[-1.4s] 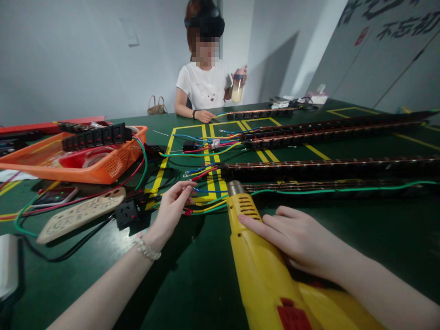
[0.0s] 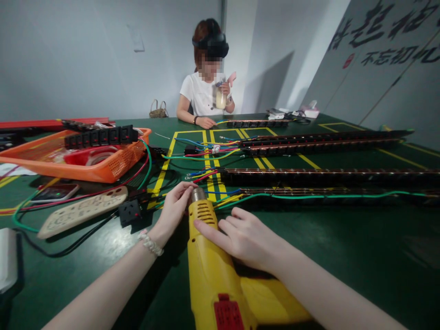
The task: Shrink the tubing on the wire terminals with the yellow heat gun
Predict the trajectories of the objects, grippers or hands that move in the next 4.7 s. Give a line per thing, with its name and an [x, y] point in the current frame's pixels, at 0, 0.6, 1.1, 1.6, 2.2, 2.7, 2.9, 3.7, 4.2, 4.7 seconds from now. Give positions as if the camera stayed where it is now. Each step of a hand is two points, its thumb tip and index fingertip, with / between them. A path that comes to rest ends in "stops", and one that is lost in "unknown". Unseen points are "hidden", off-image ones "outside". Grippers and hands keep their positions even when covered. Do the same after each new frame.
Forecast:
yellow heat gun: [213, 270] [215, 267] [226, 264] [253, 266] [257, 262] [257, 266] [255, 268] [225, 273] [209, 276] [230, 271]
black socket strip with long green wire: [330, 196] [321, 192] [314, 191] [325, 192] [320, 192] [325, 194] [321, 195] [320, 196] [328, 196] [319, 196]
right hand: [221, 234]/[196, 220] [224, 234]/[198, 222] [244, 239]/[211, 221] [271, 239]/[236, 218] [274, 235]/[240, 213] [270, 236]/[239, 214] [267, 239]/[235, 217] [236, 240]/[207, 218] [221, 238]/[194, 219] [244, 238]/[213, 216]

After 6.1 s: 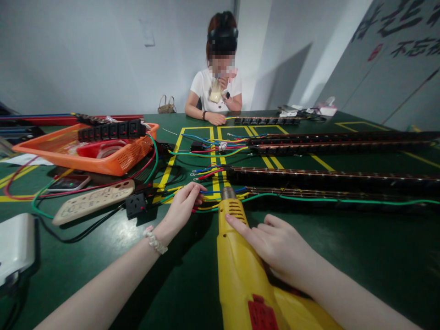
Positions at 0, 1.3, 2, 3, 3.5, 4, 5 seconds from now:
yellow heat gun: [244, 272] [247, 273] [260, 268] [224, 273] [217, 276] [224, 274] [255, 271]
black socket strip with long green wire: [335, 199] [334, 201] [327, 199] [329, 199] [337, 200] [335, 199] [341, 200]
right hand: [259, 239]/[229, 214] [264, 243]/[230, 215] [282, 235]/[247, 211] [238, 241]/[211, 215] [231, 238]/[205, 216] [242, 241]/[213, 216] [271, 241]/[240, 214]

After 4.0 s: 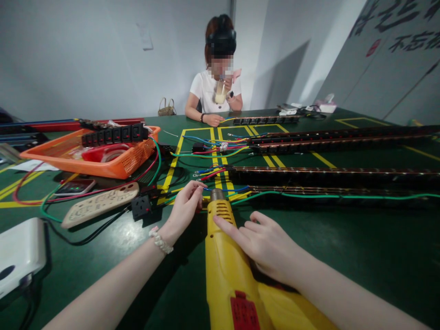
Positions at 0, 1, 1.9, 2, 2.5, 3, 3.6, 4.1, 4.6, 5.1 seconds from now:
yellow heat gun: [230, 271] [260, 268] [220, 270] [214, 271] [218, 269] [269, 266] [271, 292] [267, 295] [263, 297] [258, 280]
black socket strip with long green wire: [336, 195] [341, 196] [341, 198] [339, 197] [330, 195] [338, 195] [374, 197] [421, 200] [396, 189] [396, 189]
left hand: [204, 186]/[207, 189] [204, 186]/[207, 188] [204, 187]/[206, 189] [203, 187]/[206, 190] [201, 187]/[206, 188] [202, 187]/[207, 189] [201, 187]/[205, 188] [220, 185]/[221, 184] [335, 217]/[339, 194] [350, 214]/[336, 177]
right hand: [246, 239]/[217, 215] [274, 239]/[243, 213] [232, 232]/[206, 215] [227, 232]/[202, 217] [233, 233]/[207, 214] [289, 232]/[257, 209] [278, 266]/[249, 239] [279, 283]/[248, 248] [278, 277]/[248, 249] [266, 271]/[245, 250]

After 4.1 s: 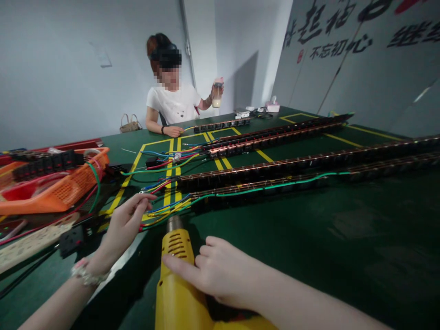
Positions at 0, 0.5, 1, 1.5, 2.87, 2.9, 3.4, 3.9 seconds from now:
yellow heat gun: [181, 298] [180, 301] [179, 286] [181, 265] [177, 258] [179, 259] [182, 299] [179, 299]
black socket strip with copper rails: [292, 167] [292, 167] [288, 171] [282, 167] [249, 143] [250, 142] [270, 168] [264, 166]
left hand: [151, 198]/[157, 197] [255, 207]/[257, 186] [272, 201]/[263, 171] [264, 187]/[253, 167] [246, 143]/[236, 140] [248, 141]/[237, 137] [270, 187]/[254, 185] [257, 191]/[244, 181]
right hand: [202, 282]/[167, 256] [203, 276]/[170, 257] [192, 274]/[168, 259] [189, 276]/[169, 259] [194, 281]/[171, 262] [195, 282]/[168, 261] [192, 283]/[162, 258] [190, 287]/[167, 262]

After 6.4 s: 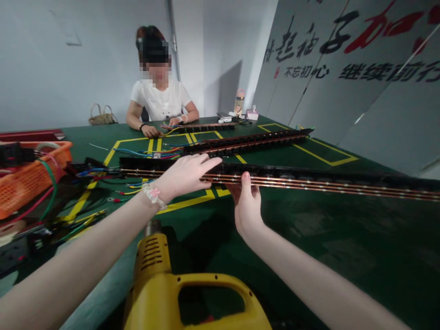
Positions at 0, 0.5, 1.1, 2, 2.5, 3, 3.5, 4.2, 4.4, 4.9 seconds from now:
yellow heat gun: [162, 301] [162, 301] [162, 301] [162, 301] [157, 307] [156, 318] [165, 310] [154, 317] [156, 318] [159, 315]
black socket strip with copper rails: [265, 180] [260, 191] [252, 188] [228, 187] [230, 192] [224, 197] [211, 199] [217, 197] stops
left hand: [209, 179]/[221, 160] [196, 197]/[203, 180] [159, 199]/[153, 193] [140, 203]/[145, 188] [133, 211]/[146, 195] [122, 212]/[125, 215] [122, 196]/[126, 194] [137, 201]/[144, 204] [136, 219]/[141, 209] [136, 224]/[140, 216]
right hand: [246, 172]/[245, 172] [228, 190]/[223, 192] [207, 206]/[216, 215] [212, 204]/[220, 211] [143, 296]/[166, 236] [148, 308]/[160, 241] [142, 256]/[166, 228] [134, 260]/[155, 231] [135, 260]/[157, 230] [138, 258]/[160, 237]

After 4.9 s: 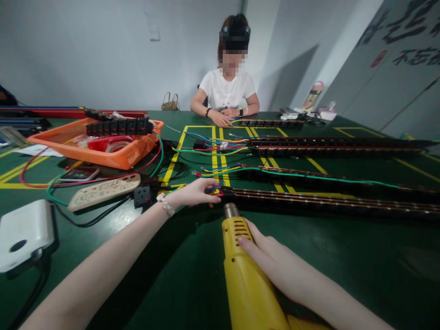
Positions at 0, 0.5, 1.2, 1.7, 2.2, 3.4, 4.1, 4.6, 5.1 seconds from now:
yellow heat gun: [249, 286] [249, 288] [250, 288] [249, 289] [247, 281] [262, 268] [254, 269] [218, 277] [225, 270]
black socket strip with copper rails: [329, 203] [332, 205] [327, 204] [334, 206] [321, 204] [303, 202] [303, 203] [305, 203] [298, 200]
left hand: [223, 202]/[221, 196] [222, 196]/[225, 180] [223, 191]/[214, 193] [220, 201]/[215, 189] [201, 199]/[200, 193] [202, 200]/[201, 193] [199, 196]/[200, 193] stops
right hand: [240, 232]/[239, 219] [240, 232]/[237, 219] [241, 232]/[241, 218] [242, 234]/[240, 221] [239, 231]/[237, 215] [248, 224]/[263, 255] [245, 227]/[261, 256] [209, 234]/[232, 264] [220, 232]/[237, 262]

